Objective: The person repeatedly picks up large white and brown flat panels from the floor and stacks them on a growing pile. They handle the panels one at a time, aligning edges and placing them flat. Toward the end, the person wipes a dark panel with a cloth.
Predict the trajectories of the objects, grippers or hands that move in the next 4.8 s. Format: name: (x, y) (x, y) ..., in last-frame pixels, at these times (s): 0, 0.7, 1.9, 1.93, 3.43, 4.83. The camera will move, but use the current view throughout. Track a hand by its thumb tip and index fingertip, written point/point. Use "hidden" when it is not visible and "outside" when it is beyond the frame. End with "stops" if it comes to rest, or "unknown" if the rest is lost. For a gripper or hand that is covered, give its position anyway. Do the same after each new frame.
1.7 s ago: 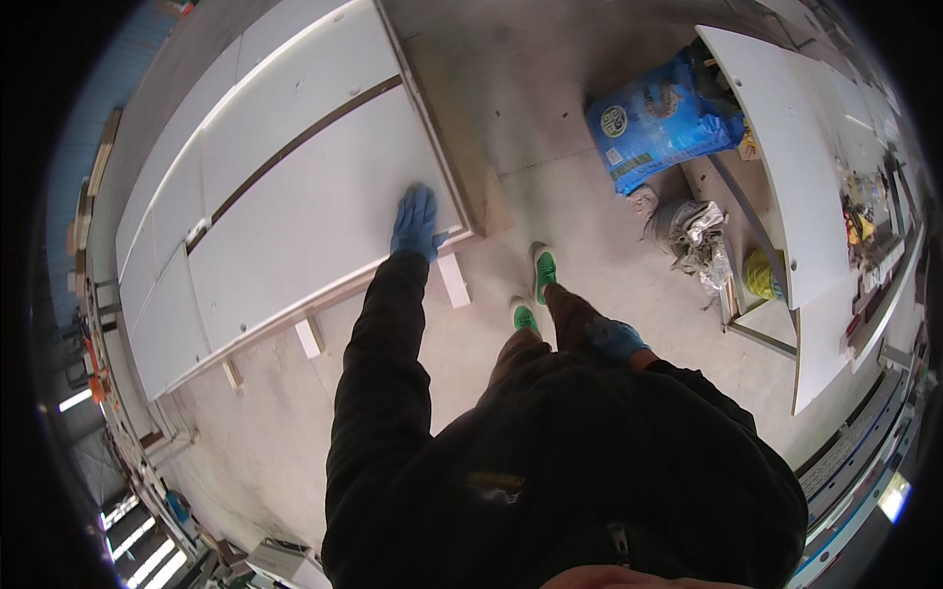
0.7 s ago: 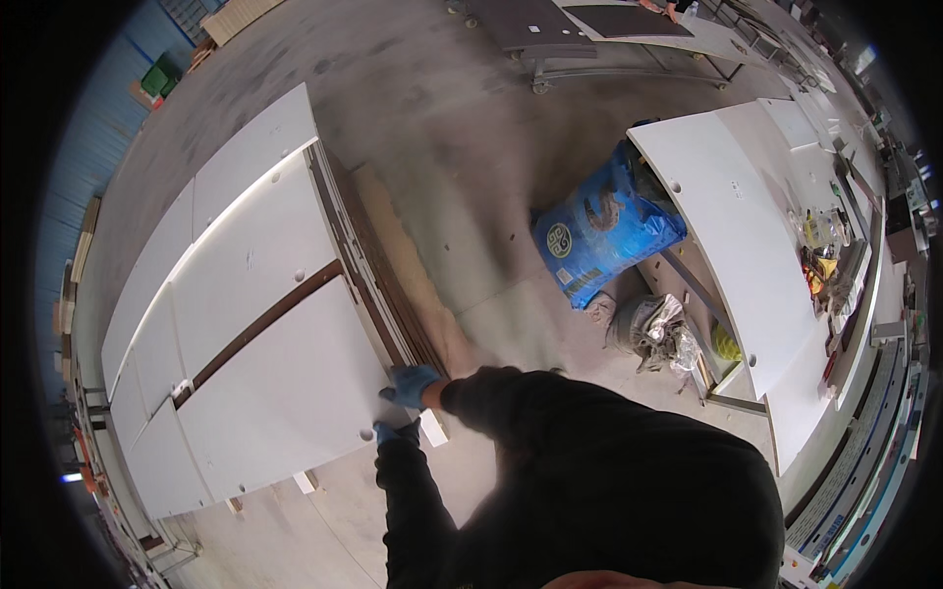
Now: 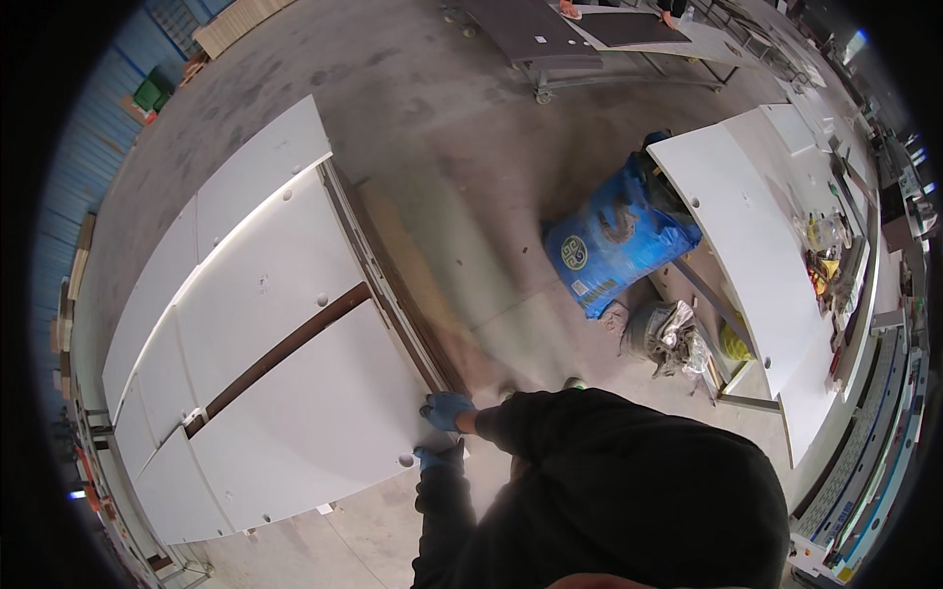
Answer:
white panel with hinge holes: (302, 427) (303, 421) hidden hidden (261, 445) (261, 445)
large white panel with hinge holes: (744, 243) (744, 243) (746, 251) (745, 250) (689, 230) (407, 387)
left hand: (418, 440)/(429, 428) (358, 444)/(366, 444) (645, 150)/(624, 132) (648, 148)/(626, 131) (578, 134)/(559, 163) (320, 507)/(336, 516)
right hand: (422, 410)/(430, 406) (423, 410)/(430, 408) (784, 384)/(772, 403) (785, 384)/(772, 402) (782, 334)/(777, 346) (592, 317)/(602, 310)

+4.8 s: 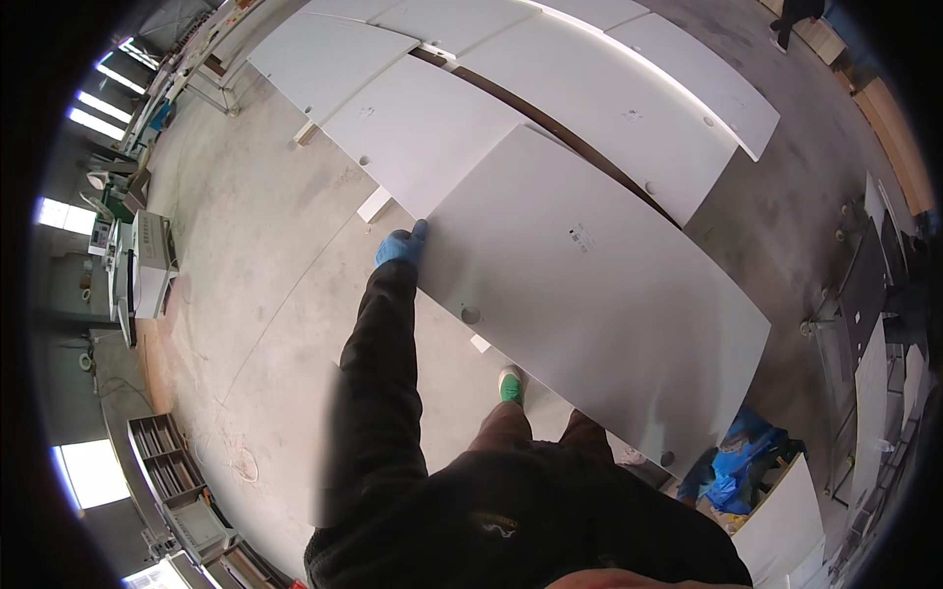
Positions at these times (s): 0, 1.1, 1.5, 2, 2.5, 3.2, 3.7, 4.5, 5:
large white panel with hinge holes: (589, 294) (496, 189) (485, 174) (478, 167) (492, 175) (484, 173) (489, 170) (489, 173) (538, 169)
left hand: (421, 226)/(409, 244) (398, 203)/(388, 202) (385, 188)/(382, 181) (385, 173)/(383, 178) (380, 175)/(382, 184) (386, 177)/(391, 185) (387, 185)/(396, 184) (383, 184)/(400, 183) (423, 186)/(430, 184)
right hand: (680, 445)/(682, 451) (583, 348)/(596, 352) (572, 340)/(609, 343) (564, 335)/(605, 338) (572, 323)/(601, 333) (546, 320)/(589, 317) (537, 314)/(583, 313) (599, 294)/(591, 314) (655, 281)/(645, 300)

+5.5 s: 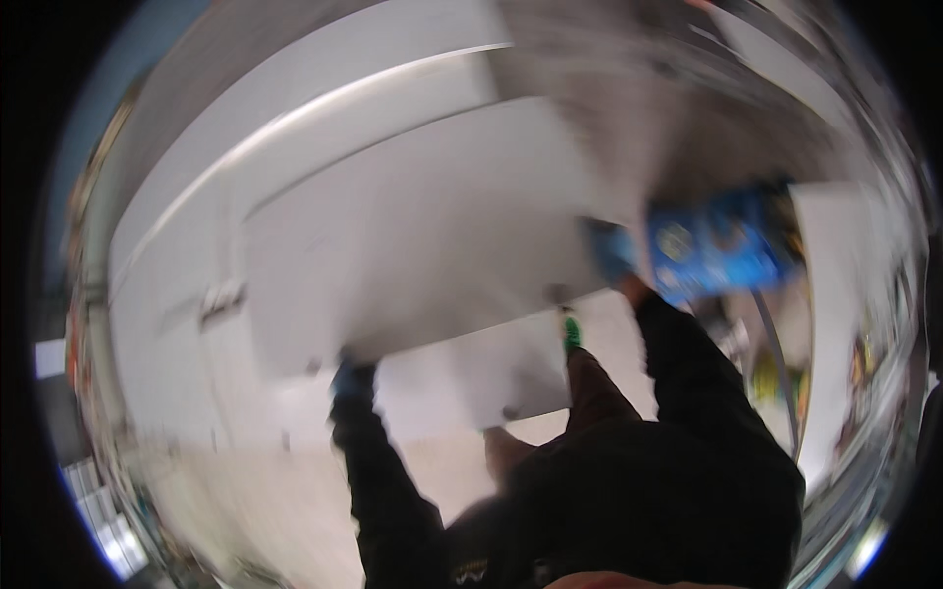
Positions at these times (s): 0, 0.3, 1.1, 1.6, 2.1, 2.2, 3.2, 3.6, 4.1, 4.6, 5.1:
large white panel with hinge holes: (420, 243) (413, 195) (374, 180) (361, 177) (361, 166) (360, 164) (361, 170) (370, 166) (371, 161) (375, 155) (388, 150)
left hand: (348, 349)/(361, 343) (311, 308)/(324, 307) (303, 276)/(315, 278) (307, 244)/(297, 250) (324, 235)/(288, 237) (324, 235)/(288, 236) (323, 236)/(286, 238) (319, 234)/(285, 238) (313, 238)/(285, 242) (310, 242)/(285, 246) (317, 237)/(293, 239)
right hand: (582, 226)/(581, 228) (555, 185)/(564, 197) (532, 153)/(545, 164) (510, 148)/(526, 154) (514, 149)/(531, 158) (515, 148)/(532, 153) (512, 150)/(521, 153) (503, 146)/(517, 145) (499, 148)/(512, 140) (497, 148)/(514, 139) (487, 151)/(502, 141)

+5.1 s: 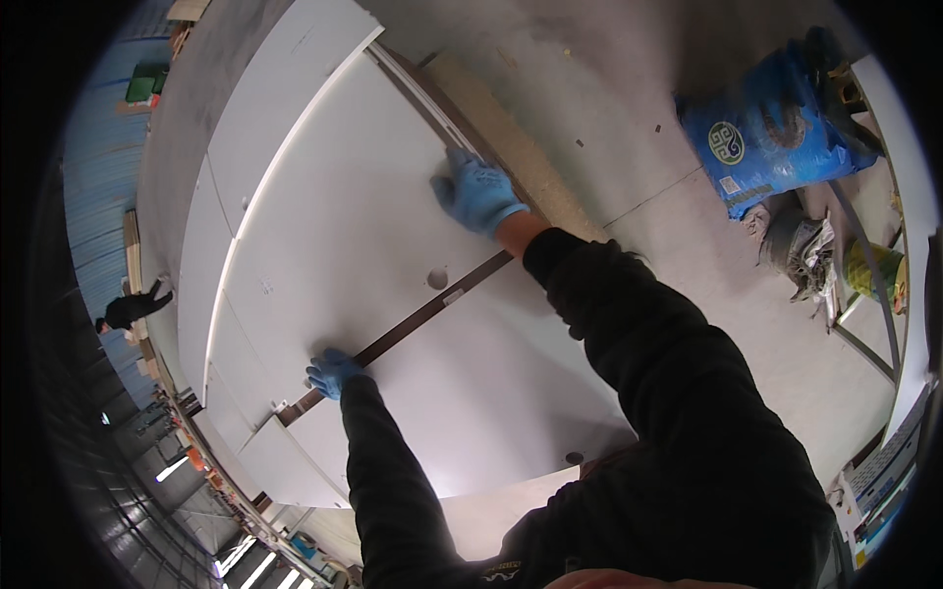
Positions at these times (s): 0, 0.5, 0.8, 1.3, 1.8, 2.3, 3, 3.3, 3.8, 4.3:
large white panel with hinge holes: (339, 236) (320, 261) (323, 264) (338, 268) (355, 245) (381, 273) (390, 279) (392, 281) (380, 289) (382, 288)
left hand: (333, 340)/(315, 349) (450, 260)/(403, 251) (450, 262)/(407, 252) (456, 261)/(407, 250) (458, 257)/(409, 249) (462, 258)/(406, 243) (498, 202)/(429, 212) (495, 200)/(425, 210) (488, 200)/(421, 210) (481, 203)/(427, 212)
right hand: (437, 183)/(452, 154) (432, 194)/(444, 151) (435, 192)/(445, 151) (436, 195)/(445, 153) (445, 185)/(450, 142) (381, 97)/(392, 73) (388, 98)/(391, 82) (386, 97)/(395, 79) (380, 98)/(392, 89) (407, 46)/(422, 57)

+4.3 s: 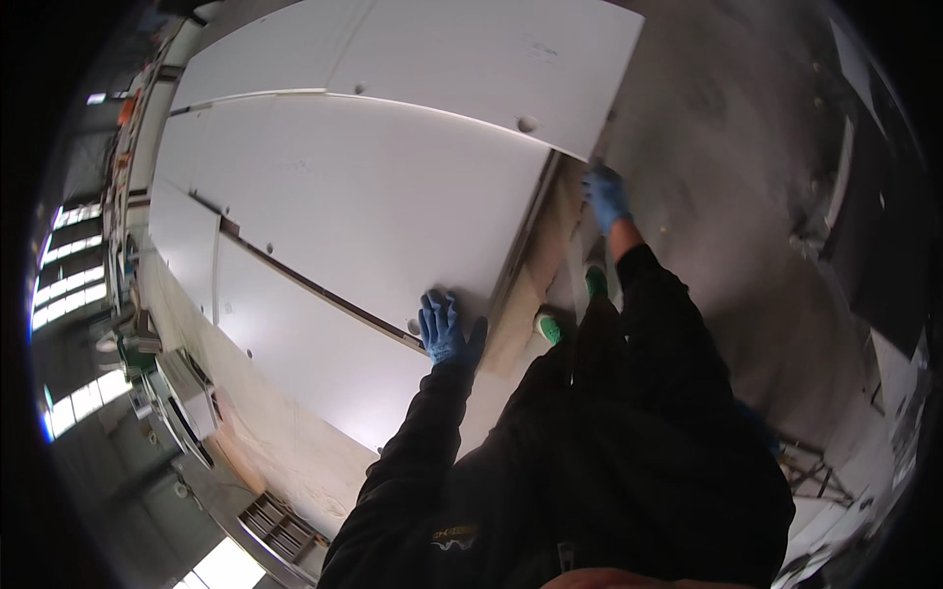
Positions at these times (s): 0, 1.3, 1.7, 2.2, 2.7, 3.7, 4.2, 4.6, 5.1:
large white panel with hinge holes: (376, 206) (366, 243) stops
shorter white panel with hinge holes: (486, 59) (477, 54) (462, 67) (420, 160) (330, 206) (287, 185) (268, 185) (257, 171) (232, 164)
left hand: (478, 319)/(449, 291) (488, 137)/(504, 161) (458, 166)/(480, 185) (427, 282)/(457, 285) (360, 300)/(384, 302) (322, 264)/(338, 273) (340, 271)/(318, 275) (330, 273)/(304, 279) (351, 258)/(316, 268)
right hand: (585, 159)/(582, 170) (646, 41)/(644, 49) (644, 62)/(657, 85) (637, 134)/(656, 154) (511, 130)/(541, 141) (425, 136)/(446, 115) (423, 208)/(390, 175) (369, 186)/(344, 160) (317, 166)/(298, 146)

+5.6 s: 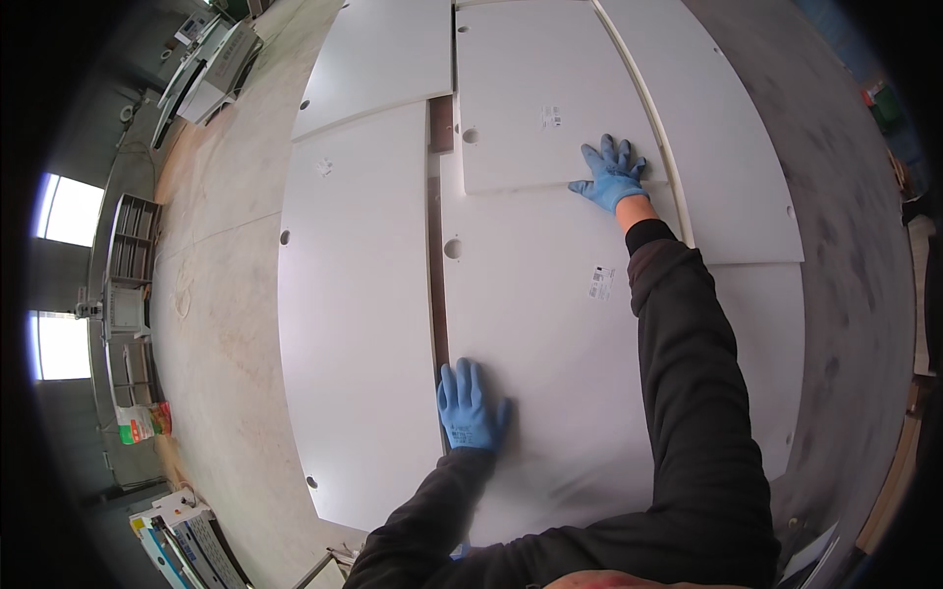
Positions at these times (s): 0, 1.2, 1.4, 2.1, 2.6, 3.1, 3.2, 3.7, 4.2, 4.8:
white panel with hinge holes: (358, 302) (358, 302) (358, 302) (358, 302) (358, 302) (358, 302) (358, 302) (358, 302) (358, 302) (416, 334)
large white panel with hinge holes: (545, 324) (545, 324) (545, 324) (545, 324) (560, 352) (567, 400) (570, 405) (553, 477) stops
shorter white panel with hinge holes: (545, 81) (537, 79) (540, 95) (519, 84) stops
left hand: (507, 402)/(475, 366) (507, 403)/(475, 366) (502, 400)/(474, 365) (501, 389)/(472, 358) (494, 396)/(469, 366) (474, 528)/(477, 509) (475, 526)/(479, 510) (417, 521)/(404, 506) (368, 517)/(342, 513) (340, 491)/(337, 475)
right hand: (574, 187)/(588, 147) (563, 158)/(580, 121) (554, 184)/(575, 147) (655, 497)/(693, 485) (647, 498)/(650, 492) (652, 483)/(645, 483) (654, 480)/(647, 480) (596, 521)/(589, 519) (497, 559)/(494, 543) (469, 518)/(451, 498)

